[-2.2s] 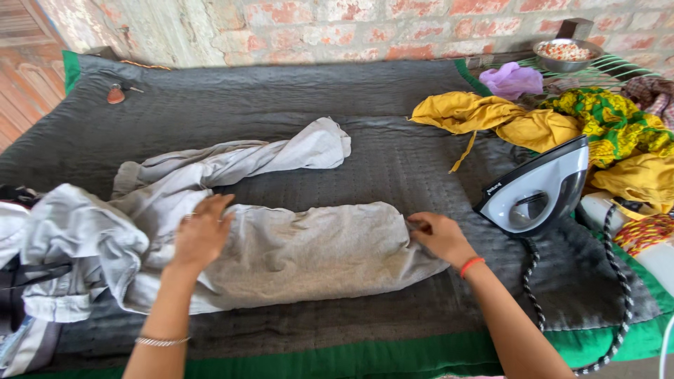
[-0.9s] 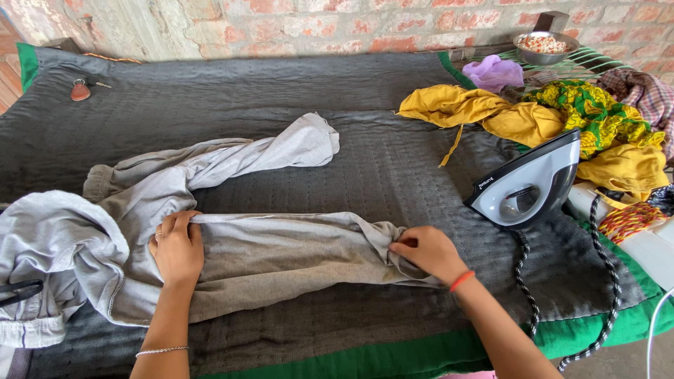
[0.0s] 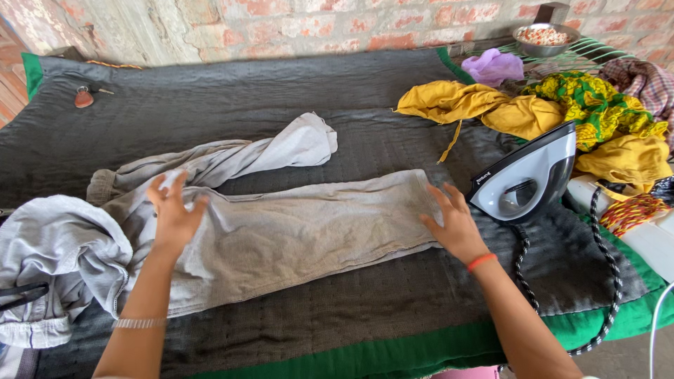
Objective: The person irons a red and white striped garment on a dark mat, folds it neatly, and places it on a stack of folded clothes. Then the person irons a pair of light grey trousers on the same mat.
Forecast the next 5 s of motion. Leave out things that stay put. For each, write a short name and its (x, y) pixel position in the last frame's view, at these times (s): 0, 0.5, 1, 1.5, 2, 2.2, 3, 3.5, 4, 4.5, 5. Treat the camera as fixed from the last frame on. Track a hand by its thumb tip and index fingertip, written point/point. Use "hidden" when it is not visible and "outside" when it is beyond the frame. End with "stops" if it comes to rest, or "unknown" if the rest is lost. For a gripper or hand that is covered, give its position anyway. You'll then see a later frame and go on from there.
light grey trousers: (219, 234) (221, 242) (221, 253) (222, 256) (200, 240) stops
grey and black electric iron: (527, 179) (527, 179) (527, 179) (504, 183) (390, 269) (362, 273) (384, 262) (310, 272) (356, 257) (334, 235) (383, 238)
left hand: (207, 199)/(185, 174) (222, 309)/(230, 294) (222, 335)/(229, 318) (284, 319)/(291, 312) (274, 298)/(271, 295) (260, 291)/(257, 289) (270, 254)/(263, 249) (263, 237)/(268, 217) (262, 238)/(259, 214) (275, 245)/(263, 215) (272, 243)/(261, 216)
right hand: (423, 218)/(431, 184) (454, 266)/(443, 252) (475, 282)/(470, 269) (495, 203)/(516, 186) (393, 265)/(390, 245) (364, 272)/(364, 250) (382, 261)/(388, 241) (301, 285)/(317, 259) (343, 257)/(366, 240) (317, 229)/(339, 213) (369, 229)/(394, 215)

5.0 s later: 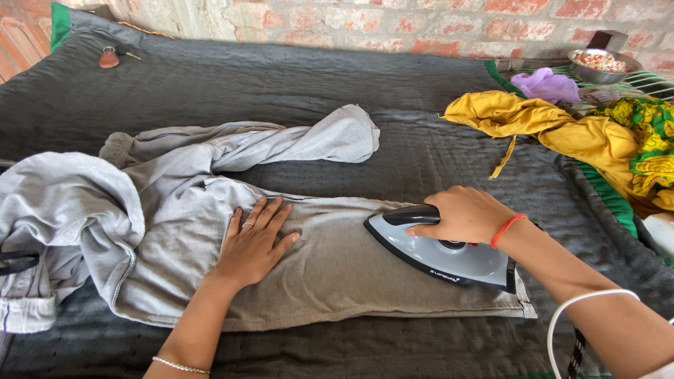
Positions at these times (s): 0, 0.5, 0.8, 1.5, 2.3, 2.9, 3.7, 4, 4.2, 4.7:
light grey trousers: (221, 221) (221, 221) (221, 221) (221, 221) (253, 222) (231, 228) (237, 229) (238, 221) stops
grey and black electric iron: (442, 248) (392, 223) (454, 240) (436, 256) (402, 268) (392, 280) (407, 276) (440, 269) (439, 267) (441, 257)
left hand: (296, 237)/(286, 206) (291, 230)/(287, 201) (290, 233)/(285, 204) (345, 263)/(339, 221) (254, 228)/(214, 203) (202, 219)/(193, 213) (199, 223)/(191, 216) (322, 241)/(301, 215) (360, 286)/(349, 240) (355, 287)/(347, 242)
right hand: (411, 235)/(438, 224) (363, 213)/(386, 203) (423, 229)/(444, 218) (402, 247)/(424, 232) (367, 261)/(392, 240) (365, 283)/(395, 258) (376, 268)/(401, 256) (421, 254)/(438, 231) (420, 248)/(441, 220) (421, 232)/(443, 215)

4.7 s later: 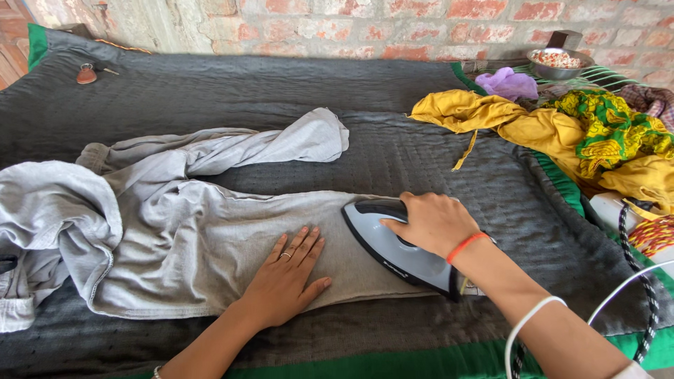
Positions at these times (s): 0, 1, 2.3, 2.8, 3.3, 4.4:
light grey trousers: (209, 223) (209, 223) (209, 223) (209, 223) (221, 209) (199, 214)
grey and black electric iron: (403, 245) (417, 236) (438, 245) (460, 257) (472, 256) (479, 240)
left hand: (327, 280)/(319, 239) (431, 239)/(404, 226) (400, 224)/(393, 221) (432, 199)/(425, 194) (440, 209)/(442, 198) (365, 201)/(354, 195)
right hand: (385, 224)/(407, 207) (395, 196)/(418, 200) (414, 207)/(434, 213) (433, 233)/(456, 220) (446, 232)/(470, 225) (454, 209)/(480, 212)

